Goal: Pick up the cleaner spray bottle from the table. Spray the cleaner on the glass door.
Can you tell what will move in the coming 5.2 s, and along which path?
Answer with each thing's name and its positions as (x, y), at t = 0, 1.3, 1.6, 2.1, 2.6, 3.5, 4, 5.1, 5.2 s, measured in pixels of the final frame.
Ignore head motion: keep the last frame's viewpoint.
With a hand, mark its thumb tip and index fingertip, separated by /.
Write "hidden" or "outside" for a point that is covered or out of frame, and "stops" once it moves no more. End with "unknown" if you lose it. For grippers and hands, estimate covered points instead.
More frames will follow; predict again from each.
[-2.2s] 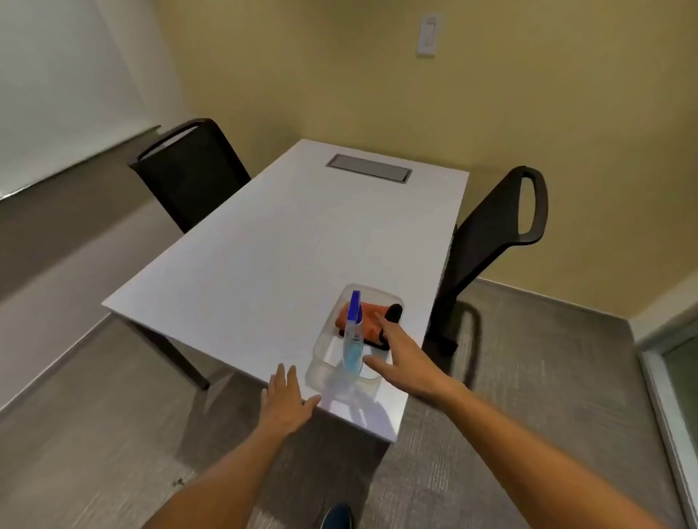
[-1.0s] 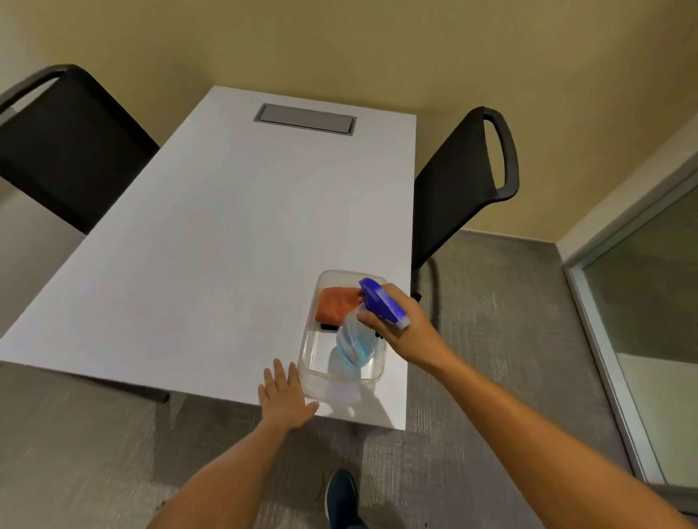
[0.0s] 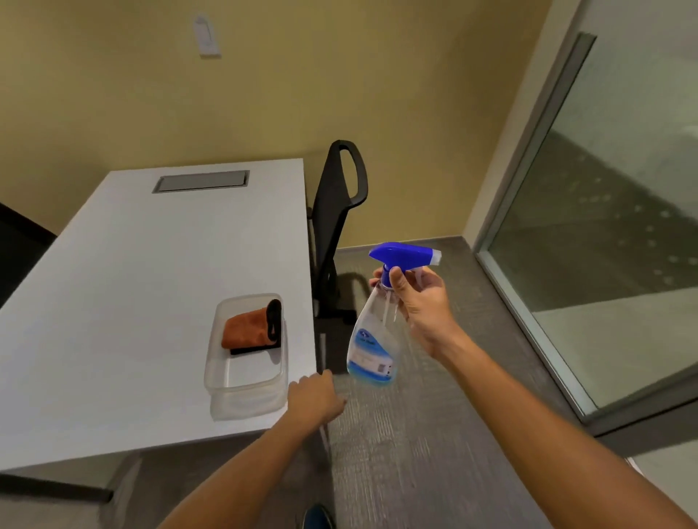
spray bottle with blue trigger head: (380, 319) outside outside outside outside hidden hidden hidden hidden
left hand: (347, 396)/(329, 382) outside outside outside outside unknown
right hand: (388, 269)/(383, 269) outside outside outside unknown

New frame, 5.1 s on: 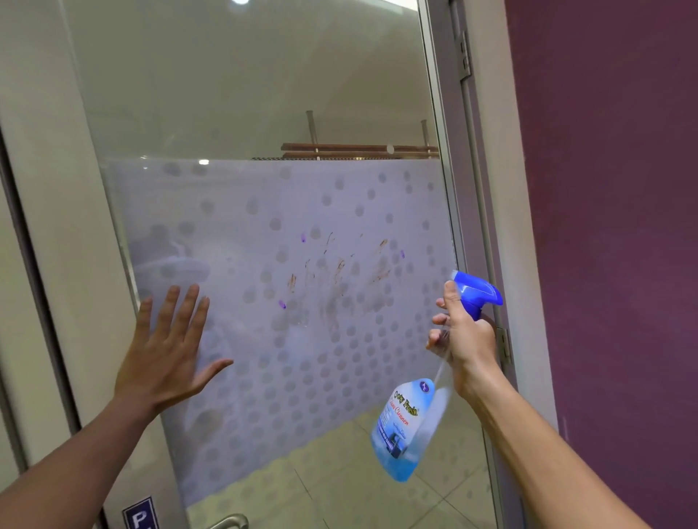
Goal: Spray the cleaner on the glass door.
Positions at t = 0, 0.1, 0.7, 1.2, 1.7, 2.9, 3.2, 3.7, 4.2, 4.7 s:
spray bottle with blue trigger head: (432, 380) (433, 380) (416, 392) (326, 487) outside outside hidden hidden hidden hidden
left hand: (230, 357)/(200, 302) (231, 357)/(200, 302) (230, 357)/(200, 301) (231, 364)/(201, 311) (209, 446)/(171, 388) outside unknown
right hand: (448, 278)/(437, 302) (447, 279)/(437, 299) (427, 290)/(415, 312) (317, 365)/(314, 381) (258, 429)/(258, 443) outside unknown

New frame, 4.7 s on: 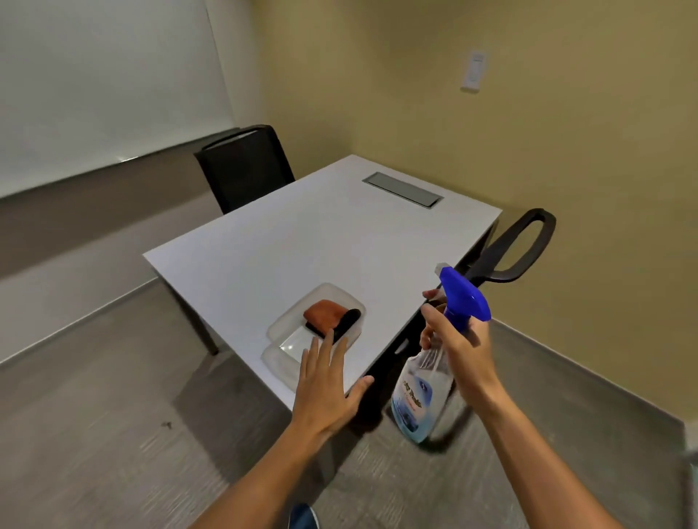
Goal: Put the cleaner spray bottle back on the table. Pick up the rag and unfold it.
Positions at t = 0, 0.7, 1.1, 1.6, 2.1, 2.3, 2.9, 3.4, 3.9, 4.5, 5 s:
spray bottle with blue trigger head: (434, 360) (343, 272) (356, 232) (357, 254) (363, 264) stops
orange rag with black trim: (330, 320) (330, 320) (330, 320) (330, 320) (330, 320) (330, 320) (330, 320) (328, 313) (330, 308) (335, 277) (354, 313)
left hand: (372, 372)/(343, 330) (293, 322)/(279, 305) (295, 302)/(280, 296) (310, 312)/(290, 295) (311, 313)/(299, 297) (312, 313)/(303, 298) (319, 322)/(312, 307) (319, 316)/(313, 306) (305, 312)/(301, 307) (314, 278)/(324, 283) (342, 284)/(344, 269)
right hand: (424, 307)/(426, 299) (329, 235)/(329, 224) (342, 208)/(343, 204) (345, 234)/(343, 228) (352, 247)/(355, 238) (357, 254)/(364, 240) (336, 294)/(334, 285) (331, 328)/(335, 327) (339, 276)/(333, 283) (349, 247)/(339, 249) (378, 302)/(374, 309)

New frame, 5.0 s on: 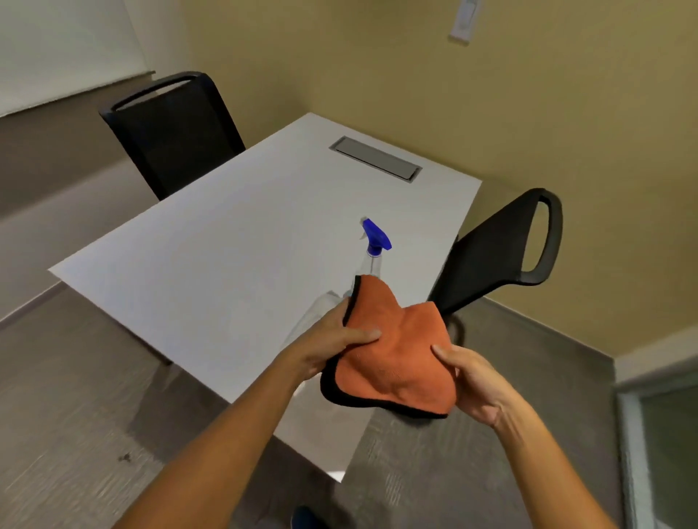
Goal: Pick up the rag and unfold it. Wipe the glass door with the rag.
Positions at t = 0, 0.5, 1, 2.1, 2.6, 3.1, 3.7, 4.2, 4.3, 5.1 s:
orange rag with black trim: (393, 354) (488, 414) outside hidden hidden hidden hidden hidden hidden hidden
left hand: (385, 329)/(372, 298) (455, 412)/(460, 374) outside unknown
right hand: (431, 345)/(416, 347) (531, 434)/(527, 403) outside unknown

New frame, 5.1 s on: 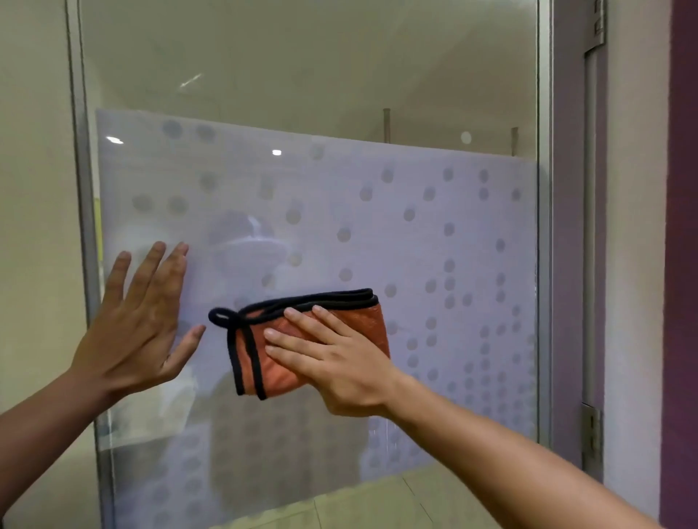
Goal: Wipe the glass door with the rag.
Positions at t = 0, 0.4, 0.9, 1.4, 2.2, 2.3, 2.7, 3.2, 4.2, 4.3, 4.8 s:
orange rag with black trim: (309, 341) (366, 345) (441, 373) (513, 363) (336, 322) (327, 322) (356, 331) (500, 270) (278, 351) (282, 372) (472, 344)
left hand: (200, 320)/(181, 250) (202, 322)/(183, 251) (213, 328)/(185, 253) (217, 331)/(186, 254) (216, 334)/(183, 254) (213, 329)/(182, 255) (201, 313)/(179, 254) (211, 323)/(176, 251) (189, 319)/(172, 251) stops
right hand: (319, 366)/(274, 340) (390, 362)/(345, 364) (449, 357)/(418, 335) (530, 351)/(528, 345) (316, 339)/(349, 299) (307, 342)/(339, 294) (378, 308)/(367, 297) (512, 251)/(511, 251) (281, 369)/(264, 328) (286, 387)/(267, 344) (494, 319)/(475, 323)

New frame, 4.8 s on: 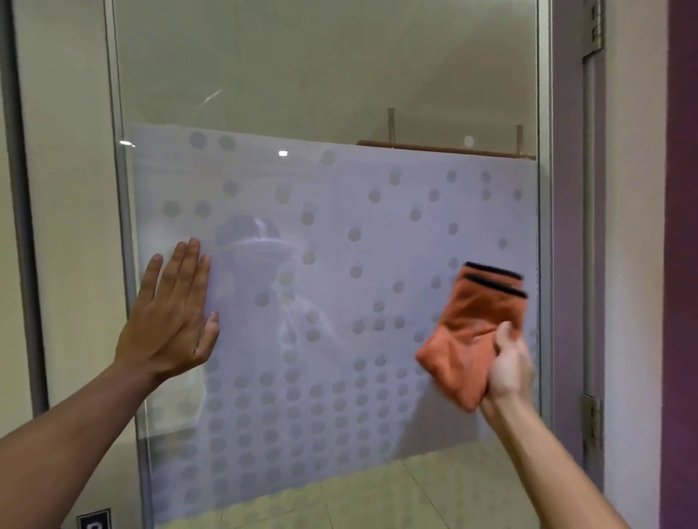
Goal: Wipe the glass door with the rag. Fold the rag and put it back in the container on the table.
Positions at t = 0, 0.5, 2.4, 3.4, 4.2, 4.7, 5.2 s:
orange rag with black trim: (476, 336) (478, 288) (352, 380) (348, 358) outside outside hidden
left hand: (215, 310)/(201, 252) (235, 318)/(203, 251) (235, 317)/(202, 248) (234, 318)/(203, 251) (233, 359)/(194, 304) outside unknown
right hand: (496, 312)/(479, 316) (464, 274)/(485, 257) (370, 365)/(377, 364) (375, 328)/(354, 321) (403, 475)/(377, 470) outside outside

